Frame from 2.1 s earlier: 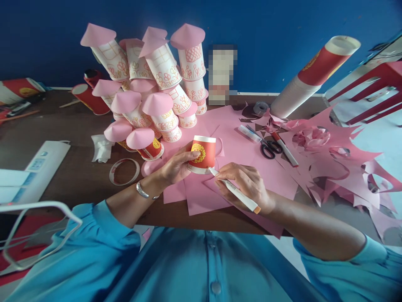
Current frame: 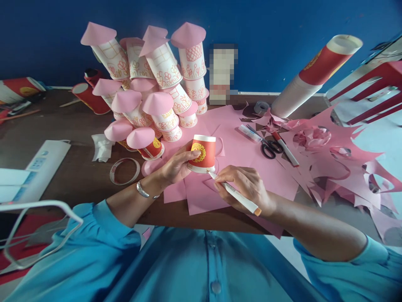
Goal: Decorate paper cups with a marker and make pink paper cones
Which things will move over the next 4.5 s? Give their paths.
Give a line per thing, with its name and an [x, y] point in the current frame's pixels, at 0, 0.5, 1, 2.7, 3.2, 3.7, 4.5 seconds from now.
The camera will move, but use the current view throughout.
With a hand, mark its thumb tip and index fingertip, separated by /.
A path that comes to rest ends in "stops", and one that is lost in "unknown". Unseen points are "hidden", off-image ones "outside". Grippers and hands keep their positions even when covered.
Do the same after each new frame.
white marker with orange end: [235, 194] [235, 193] [235, 193] [241, 182] [235, 187] [234, 190] [233, 193]
right hand: [217, 180]/[218, 185] [216, 181]/[218, 186] [217, 180]/[218, 186] [221, 176]/[222, 170] [215, 183]/[216, 175] [214, 183]/[214, 180] [215, 183]/[214, 183]

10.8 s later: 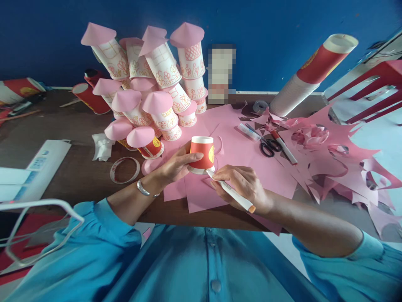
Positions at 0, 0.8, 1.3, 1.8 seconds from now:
white marker with orange end: [231, 192] [237, 180] [234, 187] [233, 191]
left hand: [205, 159]/[205, 158] [196, 147]/[203, 142] [200, 149]/[205, 144] [196, 158]/[195, 151]
right hand: [214, 179]/[215, 183] [219, 173]/[219, 168] [214, 181]/[214, 177] [214, 182]/[214, 183]

